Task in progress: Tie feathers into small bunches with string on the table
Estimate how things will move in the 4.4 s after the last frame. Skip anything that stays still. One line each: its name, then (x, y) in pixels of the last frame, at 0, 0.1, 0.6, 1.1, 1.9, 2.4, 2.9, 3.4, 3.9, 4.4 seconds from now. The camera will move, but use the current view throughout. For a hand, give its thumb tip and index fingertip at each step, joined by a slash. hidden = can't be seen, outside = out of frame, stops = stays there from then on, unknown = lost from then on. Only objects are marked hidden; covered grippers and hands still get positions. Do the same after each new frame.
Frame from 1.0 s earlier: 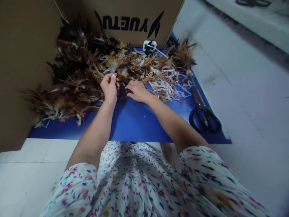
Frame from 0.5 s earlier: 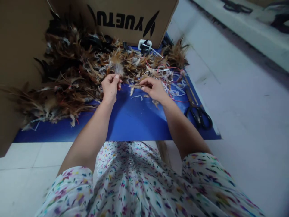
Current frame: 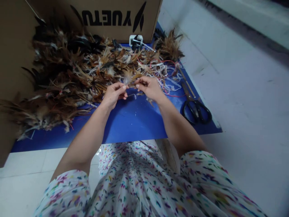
small bunch of brown feathers: (128, 78) (129, 79) (132, 80) (130, 79) (103, 66) (106, 66) (108, 67) (111, 69) (117, 73) (122, 76)
left hand: (128, 86)/(126, 89) (129, 87)/(127, 90) (131, 89)/(129, 91) (130, 87)/(129, 90) (105, 71)/(106, 76) (110, 74)/(110, 78) (111, 76)/(112, 78) (116, 77)/(116, 79) (119, 83)/(120, 82) (125, 86)/(124, 87)
right hand: (135, 85)/(136, 85) (134, 85)/(136, 85) (133, 85)/(136, 84) (133, 86)/(135, 82) (115, 114)/(108, 109) (135, 113)/(129, 109) (135, 87)/(135, 89) (135, 81)/(137, 82) (133, 84)/(135, 79) (133, 78)/(137, 75)

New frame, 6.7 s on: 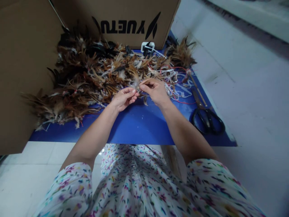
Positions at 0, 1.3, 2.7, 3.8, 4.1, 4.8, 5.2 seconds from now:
small bunch of brown feathers: (136, 82) (142, 82) (133, 82) (138, 84) (138, 84) (121, 72) (120, 72)
left hand: (137, 91)/(135, 91) (142, 91)/(138, 94) (137, 89)/(134, 91) (140, 93)/(139, 95) (140, 93)/(139, 96) (128, 80)/(126, 83) (127, 80)/(125, 83)
right hand: (138, 85)/(140, 87) (134, 86)/(139, 92) (139, 86)/(144, 80) (139, 90)/(143, 81) (139, 90)/(143, 81) (144, 90)/(143, 89) (144, 90)/(143, 92)

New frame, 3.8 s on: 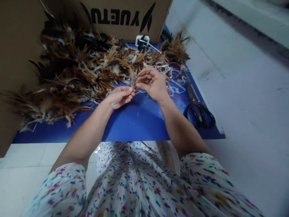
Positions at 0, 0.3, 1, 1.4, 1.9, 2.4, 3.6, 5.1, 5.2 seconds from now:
small bunch of brown feathers: (132, 79) (133, 79) (114, 66) (113, 66) (116, 67) (133, 77) (133, 77) (110, 62) (110, 62)
left hand: (134, 89)/(133, 91) (134, 89)/(133, 92) (123, 75)/(120, 78) (121, 76)/(119, 78) (125, 76)/(122, 81) (135, 84)/(130, 90) (136, 87)/(131, 91) (116, 70)/(113, 75) (117, 70)/(114, 75)
right hand: (134, 86)/(138, 76) (134, 86)/(138, 76) (139, 86)/(137, 85) (139, 86)/(138, 89) (140, 78)/(141, 80) (133, 79)/(136, 81) (130, 84)/(134, 85) (131, 91)/(130, 90) (132, 88)/(131, 90)

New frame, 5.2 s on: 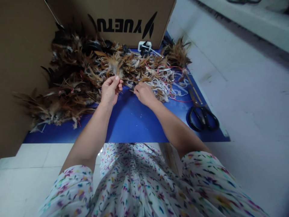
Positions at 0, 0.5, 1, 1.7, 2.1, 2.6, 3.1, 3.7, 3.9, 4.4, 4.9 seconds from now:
small bunch of brown feathers: (116, 67) (125, 72) (124, 72) (119, 69) (118, 69) (119, 70) (119, 70) (123, 72) (127, 74) (138, 79) (140, 81)
left hand: (121, 74)/(119, 79) (131, 81)/(127, 85) (130, 80)/(127, 85) (126, 77)/(122, 82) (124, 77)/(122, 82) (125, 79)/(123, 83) (125, 80)/(124, 83) (129, 81)/(127, 85) (133, 83)/(129, 87) (138, 86)/(134, 90) (138, 87)/(134, 92)
right hand: (135, 91)/(134, 93) (141, 86)/(144, 80) (146, 78)/(151, 80) (149, 82)/(145, 82) (144, 89)/(142, 91) (149, 79)/(147, 79) (141, 93)/(140, 95) (139, 88)/(144, 84) (138, 84)/(143, 85) (137, 84)/(140, 85) (135, 85)/(140, 87)

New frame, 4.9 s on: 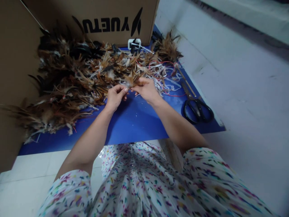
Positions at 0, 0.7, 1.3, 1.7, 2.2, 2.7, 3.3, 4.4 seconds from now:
small bunch of brown feathers: (131, 80) (131, 81) (129, 78) (133, 77) (132, 78) (133, 80) (116, 72) (128, 80)
left hand: (130, 87)/(127, 92) (130, 87)/(127, 92) (130, 85)/(126, 90) (131, 86)/(129, 92) (134, 90)/(132, 94) (134, 91)/(131, 94) (121, 81)/(119, 84) (130, 88)/(128, 90)
right hand: (126, 85)/(132, 87) (126, 86)/(133, 88) (125, 88)/(129, 87) (124, 83)/(132, 89) (127, 87)/(134, 91) (128, 89)/(133, 92) (149, 90)/(146, 91) (135, 84)/(139, 77)

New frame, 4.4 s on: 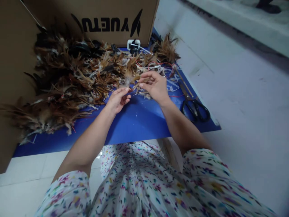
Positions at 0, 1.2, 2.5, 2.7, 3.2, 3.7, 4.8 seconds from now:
small bunch of brown feathers: (128, 80) (133, 82) (129, 78) (124, 75) (125, 76) (123, 77) (133, 81)
left hand: (130, 88)/(129, 89) (133, 90)/(131, 92) (132, 89)/(129, 91) (128, 84)/(125, 89) (129, 85)/(126, 90) (128, 86)/(125, 89) (135, 92)/(133, 94)
right hand: (136, 84)/(140, 77) (131, 88)/(133, 91) (135, 86)/(137, 86) (142, 95)/(143, 96) (141, 102)/(139, 104) (138, 87)/(142, 86) (134, 85)/(136, 85)

